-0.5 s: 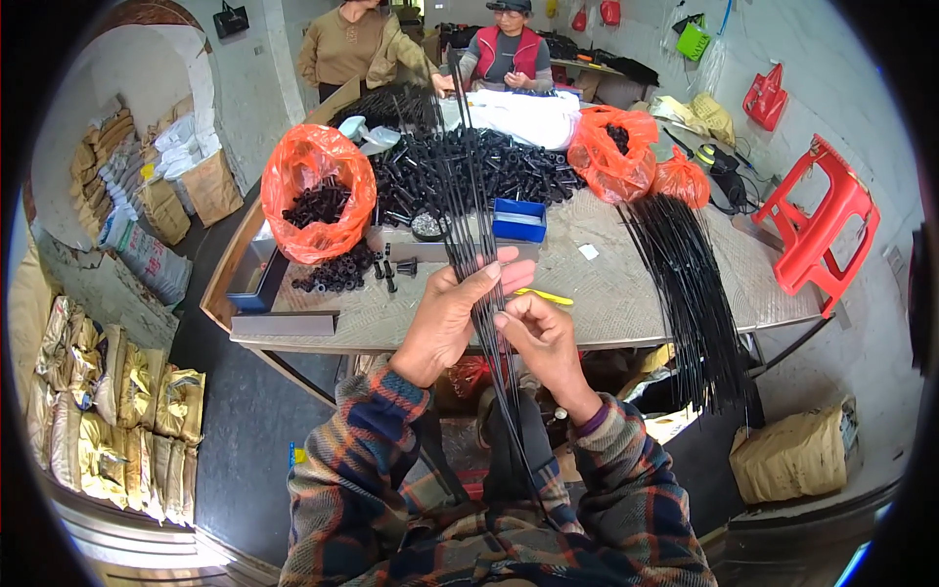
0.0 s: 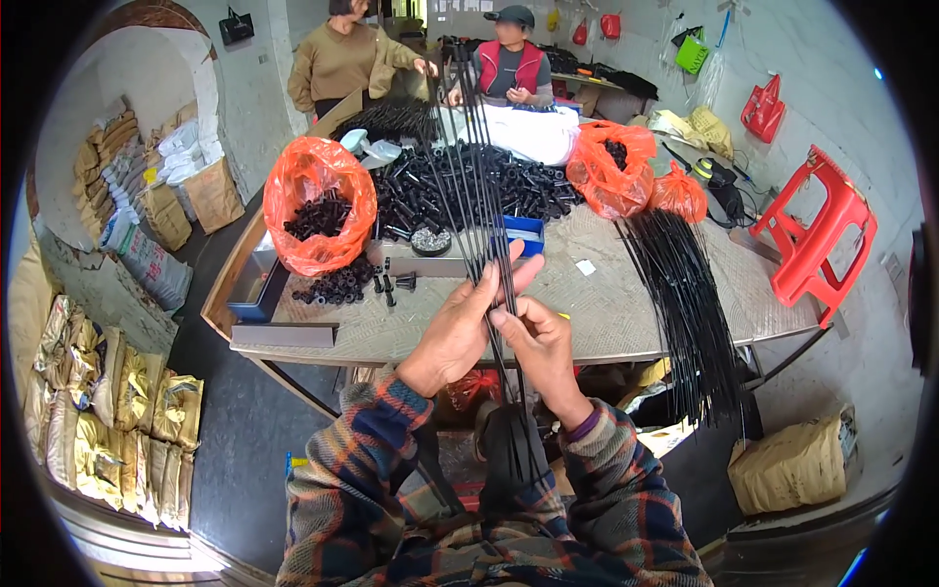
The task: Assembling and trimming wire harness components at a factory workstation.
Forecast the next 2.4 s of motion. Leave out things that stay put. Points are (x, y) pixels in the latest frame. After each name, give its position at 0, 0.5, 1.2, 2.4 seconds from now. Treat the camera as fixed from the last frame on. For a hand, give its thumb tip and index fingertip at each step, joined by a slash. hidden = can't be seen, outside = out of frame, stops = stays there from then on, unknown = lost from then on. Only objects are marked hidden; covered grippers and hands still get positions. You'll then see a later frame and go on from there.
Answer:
bunch of thin black rods: (491, 271) (491, 293) (486, 332) (452, 342)
left hand: (490, 262)/(523, 250) (477, 264)/(514, 262) (465, 326)/(468, 321) (450, 365)/(468, 331)
right hand: (497, 316)/(502, 324) (497, 324)/(485, 320) (486, 350)/(466, 358) (466, 393)/(465, 377)

